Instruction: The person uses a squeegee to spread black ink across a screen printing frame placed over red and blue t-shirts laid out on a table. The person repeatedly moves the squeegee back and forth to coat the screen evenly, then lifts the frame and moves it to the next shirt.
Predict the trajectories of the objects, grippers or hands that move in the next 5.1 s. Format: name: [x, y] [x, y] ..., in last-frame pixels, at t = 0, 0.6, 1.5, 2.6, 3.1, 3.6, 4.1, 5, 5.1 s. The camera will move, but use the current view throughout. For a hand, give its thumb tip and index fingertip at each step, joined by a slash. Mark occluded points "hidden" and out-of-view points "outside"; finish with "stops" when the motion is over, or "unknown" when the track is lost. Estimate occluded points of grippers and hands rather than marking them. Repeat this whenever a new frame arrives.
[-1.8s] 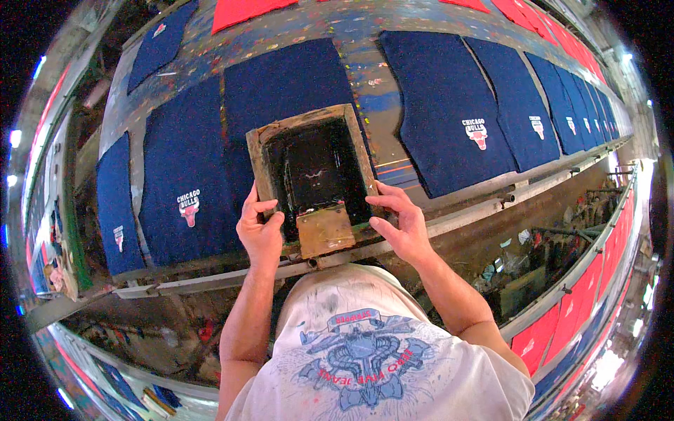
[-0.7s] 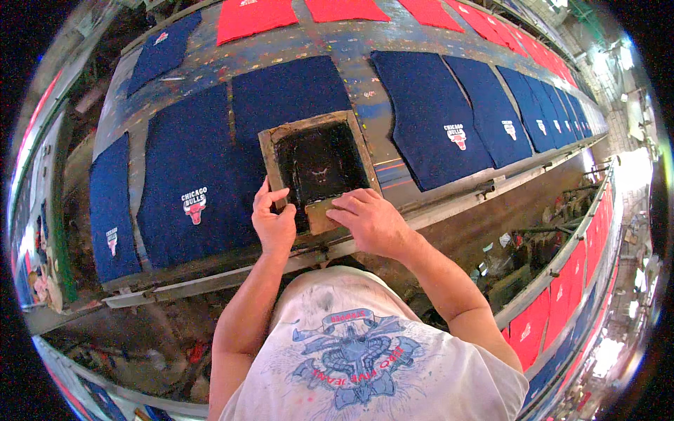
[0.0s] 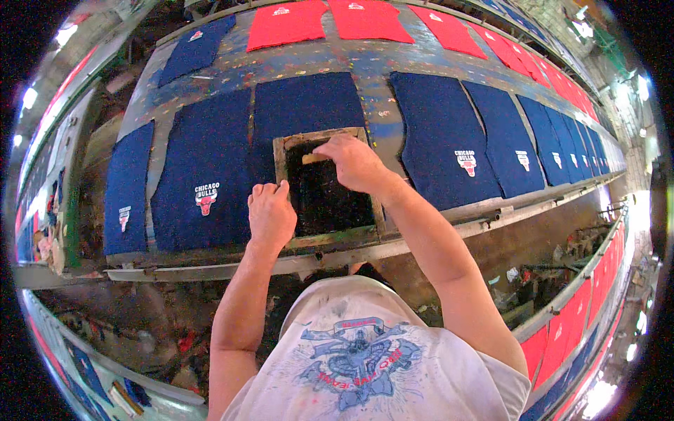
wooden screen printing frame: [327, 187] [319, 187] [326, 187] [458, 160] [461, 167] stops
wooden squeegee: [321, 157] [325, 190] [331, 231] [466, 207] [470, 208] [469, 208] [468, 208] [475, 194] [476, 189]
left hand: [285, 199]/[284, 183] [275, 201]/[276, 185] [288, 212]/[282, 184] [424, 188]/[428, 174] [432, 192]/[435, 180] [433, 192]/[434, 181] [433, 192]/[434, 181] [438, 188]/[431, 161] [440, 184]/[433, 163]
right hand: [337, 163]/[319, 153] [345, 188]/[324, 184] [349, 248]/[334, 225] [490, 198]/[487, 185] [494, 199]/[490, 188] [494, 200]/[490, 188] [494, 196]/[492, 184] [485, 197]/[477, 189] [486, 193]/[476, 188]

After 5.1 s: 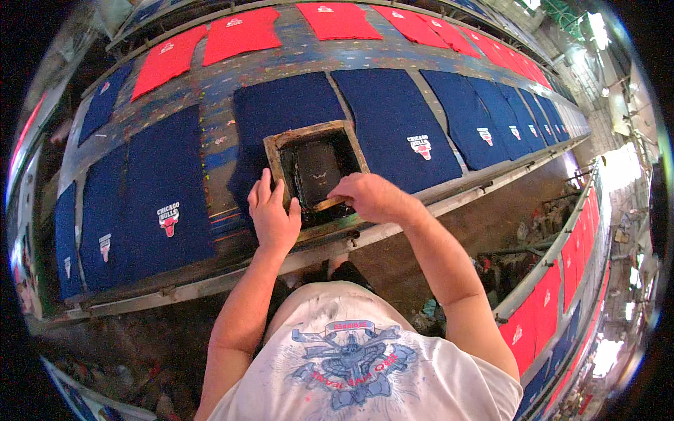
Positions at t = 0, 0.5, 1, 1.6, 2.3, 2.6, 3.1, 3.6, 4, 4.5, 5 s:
wooden screen printing frame: [318, 175] [315, 179] [312, 181] [317, 177] [317, 176] [346, 156] [419, 151] stops
wooden squeegee: [333, 201] [311, 164] [319, 185] [325, 212] [328, 222] [358, 207] [430, 190] [431, 191] [429, 191] [430, 192] [435, 190]
left hand: [291, 202]/[279, 180] [276, 196]/[273, 187] [275, 195]/[271, 189] [281, 197]/[275, 182] [280, 204]/[278, 183] [306, 188]/[306, 168] [391, 174]/[392, 161] [392, 177]/[392, 168] [389, 179]/[390, 169] [389, 181]/[389, 171] [394, 177]/[395, 171]
right hand: [349, 203]/[333, 199] [331, 170]/[308, 163] [338, 182]/[319, 181] [342, 223]/[318, 212] [364, 210]/[360, 187] [394, 199]/[390, 178] [455, 183]/[451, 168] [458, 183]/[453, 169] [459, 186]/[452, 170] [461, 187]/[453, 171] [462, 184]/[460, 169]

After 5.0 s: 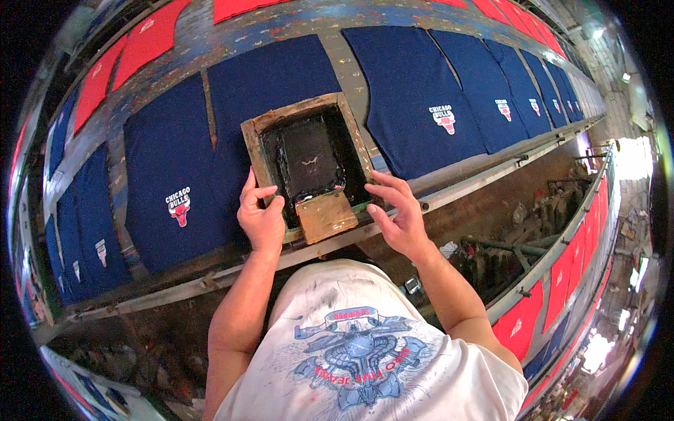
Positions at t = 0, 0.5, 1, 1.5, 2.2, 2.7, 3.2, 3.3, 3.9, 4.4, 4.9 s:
wooden screen printing frame: [309, 163] [310, 163] [305, 166] [306, 169] [310, 167] [308, 163] [308, 151] [317, 138] [440, 120] [437, 126] [437, 127]
wooden squeegee: [326, 217] [321, 216] [310, 194] [304, 176] [297, 153] [321, 217] [319, 208] [328, 201] [443, 174] [437, 174] [437, 175]
left hand: [278, 196]/[275, 191] [278, 196]/[274, 191] [264, 196]/[255, 173] [259, 194]/[257, 175] [270, 188]/[261, 170] [272, 199]/[259, 169] [265, 192]/[263, 164] [273, 185]/[271, 159] [411, 153]/[417, 139] [407, 156]/[410, 148] [406, 157]/[409, 149]
right hand: [370, 209]/[369, 187] [343, 232]/[328, 216] [342, 184]/[318, 180] [325, 185]/[312, 176] [326, 156]/[299, 149] [343, 238]/[325, 215] [364, 185]/[360, 159] [379, 177]/[373, 152] [480, 157]/[476, 142] stops

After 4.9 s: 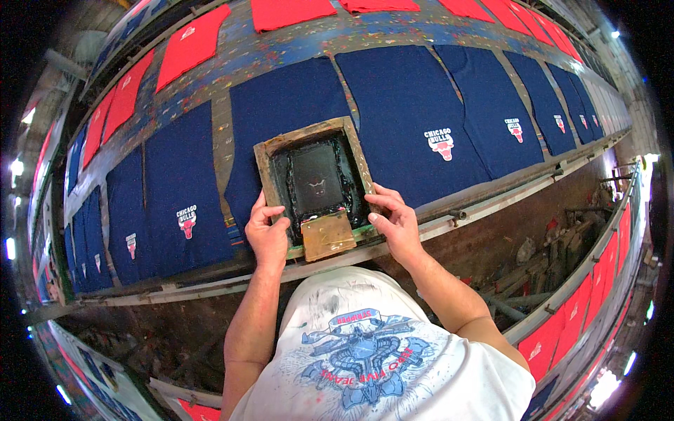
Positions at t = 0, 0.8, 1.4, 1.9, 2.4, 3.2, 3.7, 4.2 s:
wooden screen printing frame: [317, 185] [318, 185] [323, 181] [317, 182] [315, 186] [319, 187] [317, 186] [347, 158]
wooden squeegee: [329, 237] [326, 233] [329, 225] [324, 201] [316, 210] [317, 209] [328, 235] [362, 218]
left hand: [285, 220]/[283, 212] [285, 220]/[281, 210] [292, 206]/[292, 204] [284, 206]/[274, 183] [270, 208]/[270, 191] [282, 207]/[275, 191] [283, 220]/[274, 194] [305, 203]/[298, 183]
right hand: [369, 219]/[366, 197] [387, 218]/[389, 199] [350, 249]/[330, 229] [347, 205]/[324, 199] [334, 219]/[313, 209] [338, 220]/[313, 209] [360, 221]/[357, 192] [402, 203]/[399, 178]

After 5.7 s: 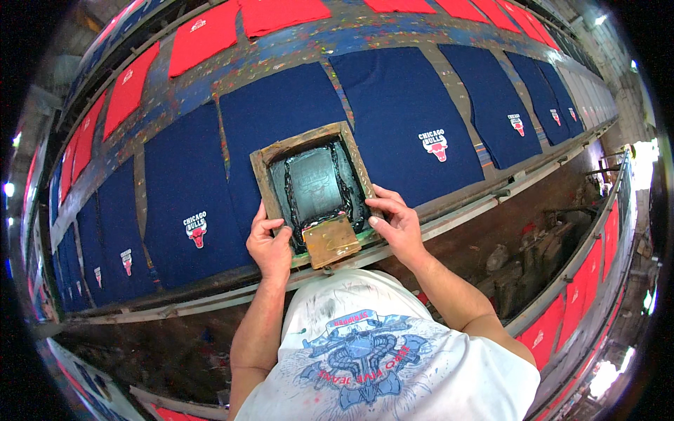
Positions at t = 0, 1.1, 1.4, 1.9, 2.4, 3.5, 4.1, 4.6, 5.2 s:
wooden screen printing frame: [315, 192] [319, 191] [319, 191] [319, 191] [312, 189] [318, 194] [366, 161] [421, 156] [418, 157]
wooden squeegee: [331, 241] [328, 232] [316, 189] [309, 176] [327, 230] [331, 245] [390, 219] [447, 201] [441, 200]
left hand: [287, 226]/[282, 222] [285, 229]/[269, 216] [389, 406]/[418, 365] [293, 220]/[278, 196] [272, 225]/[270, 206] [283, 225]/[270, 198] [333, 198]/[327, 177] [401, 185]/[398, 171] [397, 185]/[395, 171]
right hand: [371, 222]/[366, 202] [358, 232]/[334, 222] [345, 179]/[326, 175] [334, 175]/[310, 169] [348, 236]/[326, 228] [352, 257]/[338, 234] [425, 202]/[423, 177] [473, 182]/[469, 166] [469, 180]/[464, 165]

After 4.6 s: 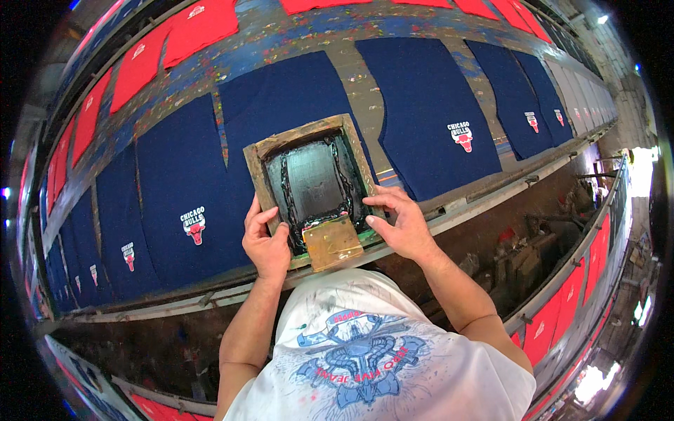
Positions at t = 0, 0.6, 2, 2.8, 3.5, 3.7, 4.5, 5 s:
wooden screen printing frame: [314, 186] [313, 186] [324, 180] [317, 183] [326, 177] [326, 178] [347, 155] [441, 141]
wooden squeegee: [333, 243] [332, 238] [318, 174] [310, 164] [332, 235] [336, 235] [377, 220] [470, 188]
left hand: [283, 223]/[277, 209] [284, 220]/[278, 208] [290, 208]/[275, 182] [285, 214]/[269, 187] [294, 211]/[278, 185] [294, 211]/[277, 185] [314, 195]/[306, 165] [425, 169]/[427, 154]
right hand: [369, 221]/[366, 201] [371, 216]/[365, 197] [343, 170]/[323, 166] [334, 164]/[310, 160] [352, 256]/[329, 237] [363, 225]/[353, 200] [413, 193]/[406, 175] [488, 172]/[486, 158]

